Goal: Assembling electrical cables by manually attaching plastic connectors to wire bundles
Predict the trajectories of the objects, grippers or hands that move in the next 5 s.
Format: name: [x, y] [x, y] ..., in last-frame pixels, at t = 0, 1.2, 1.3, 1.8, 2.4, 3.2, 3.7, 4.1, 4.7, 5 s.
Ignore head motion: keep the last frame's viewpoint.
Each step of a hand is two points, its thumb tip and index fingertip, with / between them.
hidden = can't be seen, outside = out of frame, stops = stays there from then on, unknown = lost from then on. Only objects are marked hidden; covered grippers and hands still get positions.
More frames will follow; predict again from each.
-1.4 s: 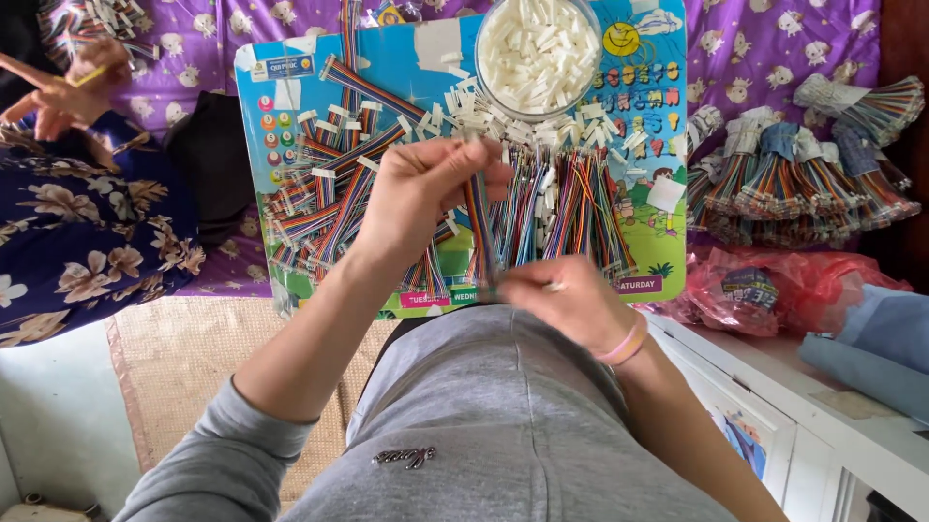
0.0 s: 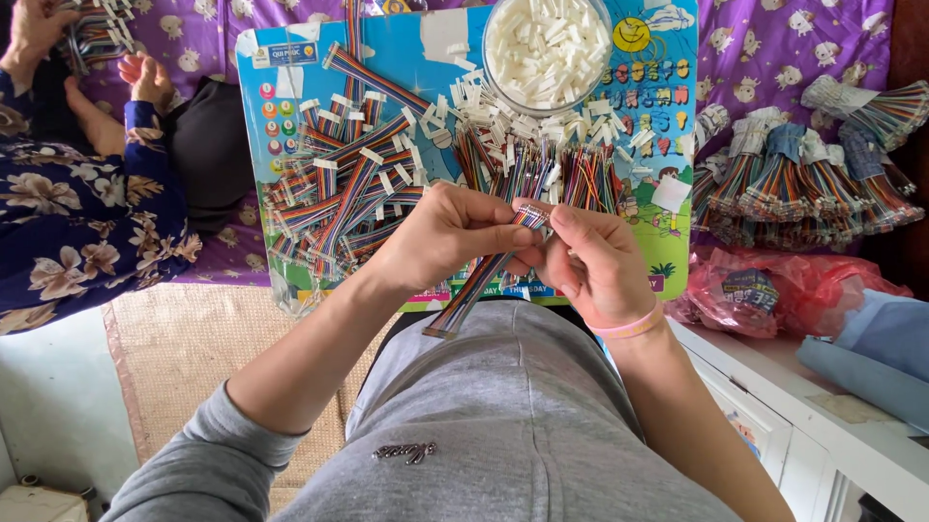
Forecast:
rainbow ribbon cable: [486, 273] [480, 273] [479, 272] [455, 270] [456, 270] [456, 272] [451, 283] [449, 268] [449, 270] [447, 261]
white plastic connector: hidden [524, 237] [528, 242] [545, 254] [544, 256] [537, 252] [533, 253] [524, 258] [526, 244] [521, 243]
left hand: [534, 239]/[535, 248] [528, 269]/[534, 275] [531, 275]/[540, 280] [523, 274]/[524, 277] [520, 271]/[523, 275] [516, 265]/[518, 274] [519, 265]/[523, 285] [500, 270]/[503, 289] [498, 241]/[506, 269] [504, 241]/[505, 267]
right hand: [554, 213]/[518, 218] [536, 250]/[521, 235] [532, 256]/[517, 241] [556, 261]/[541, 239] [551, 260]/[535, 238] [542, 259]/[536, 241] [535, 260]/[533, 249] [522, 262]/[521, 260] [527, 254]/[525, 245] [543, 245]/[534, 238]

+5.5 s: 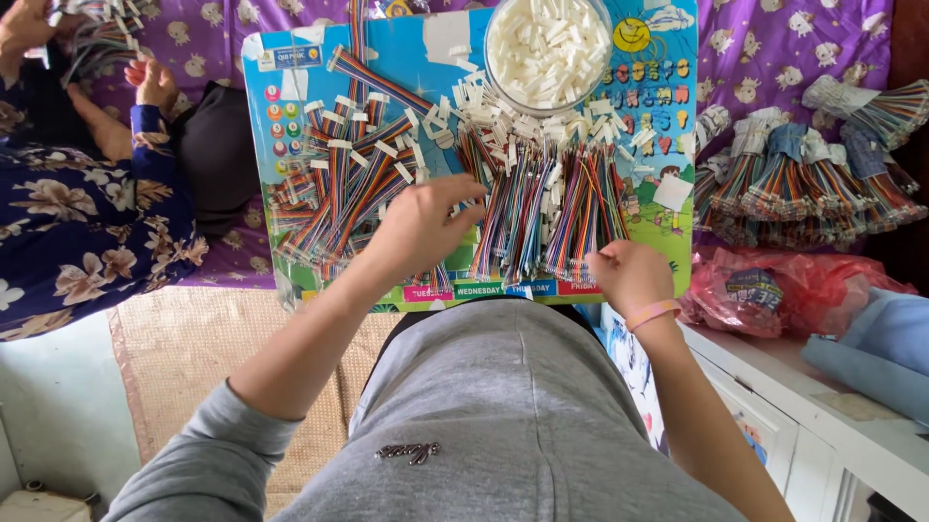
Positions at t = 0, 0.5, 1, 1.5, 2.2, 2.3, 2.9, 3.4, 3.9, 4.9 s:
rainbow ribbon cable: [595, 218] [570, 211] [545, 238] [537, 181] [513, 267] [509, 273] [502, 246] [482, 278] [477, 276] [451, 273]
white plastic connector: hidden hidden hidden hidden hidden hidden [600, 232] [548, 220] [546, 233] [543, 259]
left hand: [479, 211]/[489, 196] [555, 245]/[564, 247] [548, 224]/[572, 239] [544, 242]/[541, 266] [576, 226]/[565, 248] [567, 237]/[560, 255] [534, 189]/[544, 203] [538, 262]/[542, 268] [536, 259]/[539, 265] [521, 279]/[522, 280]
right hand: [590, 260]/[599, 268] [572, 262]/[557, 270] [568, 281]/[586, 311] [546, 277]/[545, 292] [573, 180]/[559, 212] [572, 186]/[559, 215] [586, 185]/[573, 177] [563, 224]/[549, 207] [552, 239]/[531, 236] [556, 266]/[540, 244]

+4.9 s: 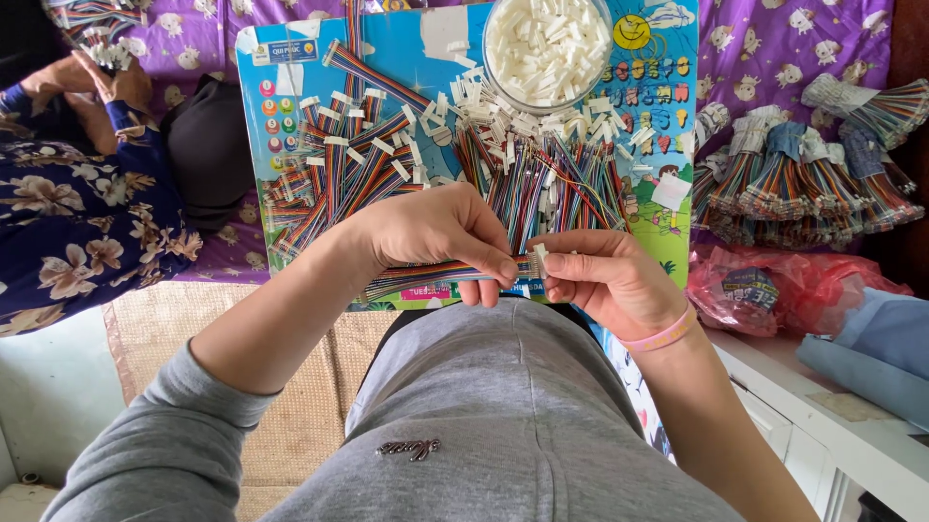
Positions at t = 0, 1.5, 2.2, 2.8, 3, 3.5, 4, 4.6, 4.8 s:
white plastic connector: [540, 260] [535, 259] [533, 262] [530, 259] [529, 257] [528, 244] [529, 246] [516, 265] [514, 263]
left hand: [517, 281]/[519, 282] [510, 273]/[517, 283] [506, 263]/[511, 281] [498, 254]/[504, 281] [502, 254]/[511, 277] [513, 248]/[495, 263] [513, 257]/[497, 267] [502, 275]/[488, 290] [503, 271]/[490, 284]
right hand: [553, 267]/[537, 245] [534, 268]/[533, 257] [532, 266]/[532, 258] [530, 267]/[528, 256] [528, 265]/[529, 256] [527, 254]/[526, 248] [528, 254]/[527, 250] [518, 278]/[515, 267] [513, 277]/[509, 263]

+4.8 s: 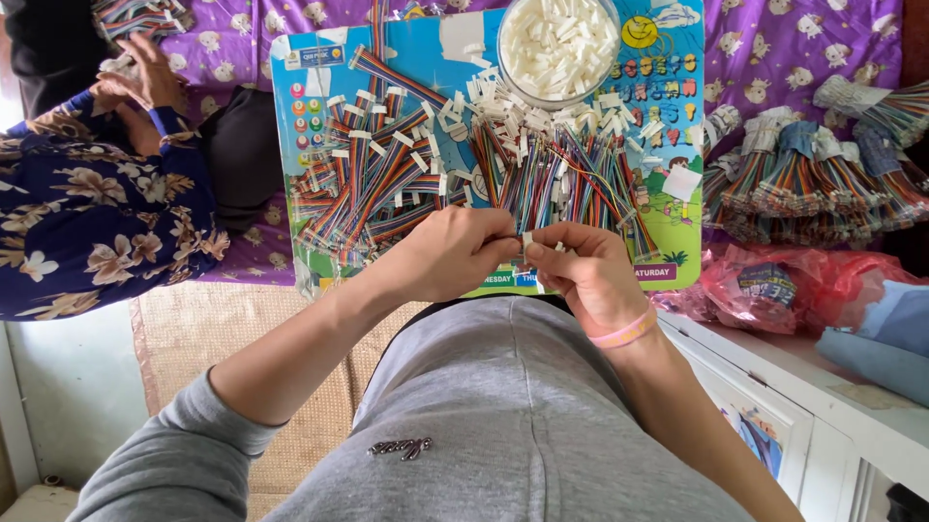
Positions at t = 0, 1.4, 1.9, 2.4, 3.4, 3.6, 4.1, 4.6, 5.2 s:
rainbow ribbon cable: [450, 252] [427, 196] stops
rainbow ribbon cable: hidden [618, 192] [623, 192] [592, 149] [535, 212] [533, 219] [530, 267] [525, 269] [516, 265]
white plastic connector: [527, 242] [425, 157] stops
left hand: [516, 242]/[504, 257] [513, 204]/[516, 196] [545, 230]/[551, 231] [597, 216]/[606, 243] [534, 124]/[549, 136] [562, 145]/[567, 170] [579, 226]/[574, 246] [581, 221]/[555, 253] [553, 217]/[541, 241]
right hand: [526, 251]/[522, 239] [615, 221]/[622, 233] [625, 222]/[622, 227] [573, 233]/[572, 241] [557, 296]/[569, 306] [564, 276]/[552, 285] [581, 196]/[569, 188] [564, 190]/[561, 185] [578, 178]/[565, 189]

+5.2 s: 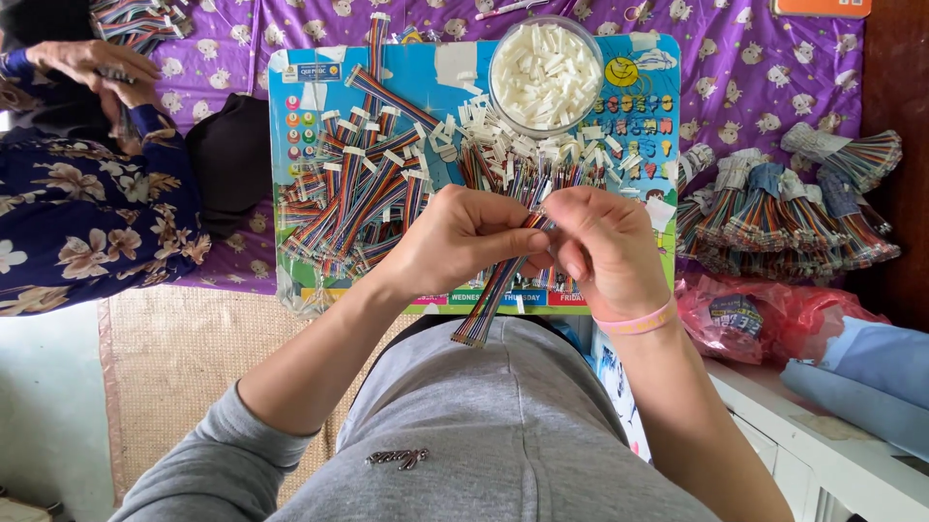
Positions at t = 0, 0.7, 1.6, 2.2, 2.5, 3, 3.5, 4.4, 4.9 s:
rainbow ribbon cable: [498, 281] [498, 267] [502, 262] [464, 275] [468, 274] [479, 287] [463, 277] [455, 277] [452, 277]
white plastic connector: hidden hidden hidden [547, 225] [551, 246] [554, 254] [556, 263] [549, 263] [547, 269]
left hand: [535, 236]/[523, 259] [548, 227]/[544, 246] [548, 201]/[556, 213] [521, 249]/[524, 258] [528, 248]/[537, 253] [545, 276]/[550, 281] [536, 280]/[538, 281] [529, 280]/[537, 280] [526, 284]/[529, 287]
right hand: [560, 201]/[548, 211] [532, 180]/[521, 201] [553, 164]/[543, 181] [534, 239]/[525, 203] [543, 272]/[530, 233] [542, 240]/[532, 236] [566, 266]/[548, 244] [560, 270]/[544, 246] [554, 274]/[541, 255]

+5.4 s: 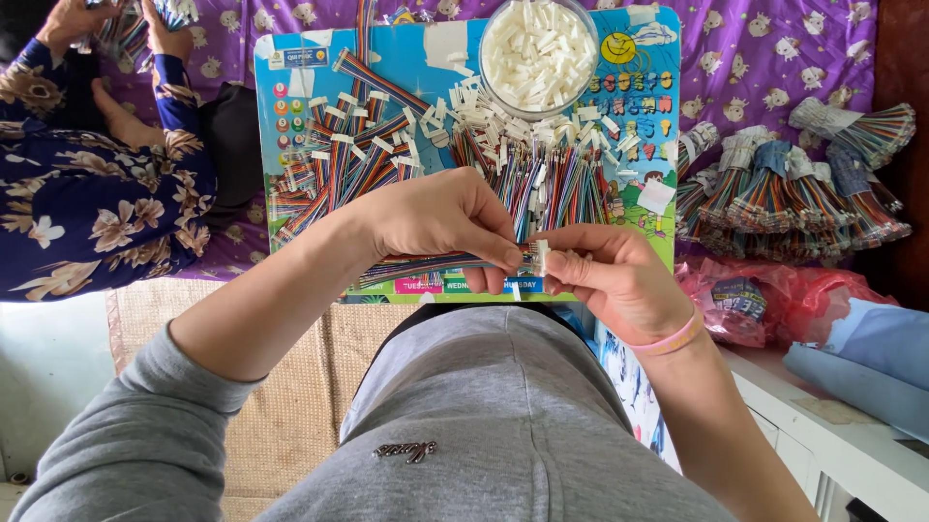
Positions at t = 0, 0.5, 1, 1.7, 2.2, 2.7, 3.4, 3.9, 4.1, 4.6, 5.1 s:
white plastic connector: [541, 257] [543, 258] [533, 259] [534, 242] [541, 236] [541, 244] [540, 254] [533, 257] [534, 258] [535, 257] [543, 264]
right hand: [550, 261]/[537, 242] [552, 263]/[538, 243] [540, 264]/[524, 241] [538, 253]/[526, 225] [541, 257]/[530, 221] [549, 256]/[533, 233] [553, 257]/[535, 238] [540, 260]/[529, 244] [541, 258]/[531, 245] [544, 258]/[531, 244] [549, 270]/[540, 254]

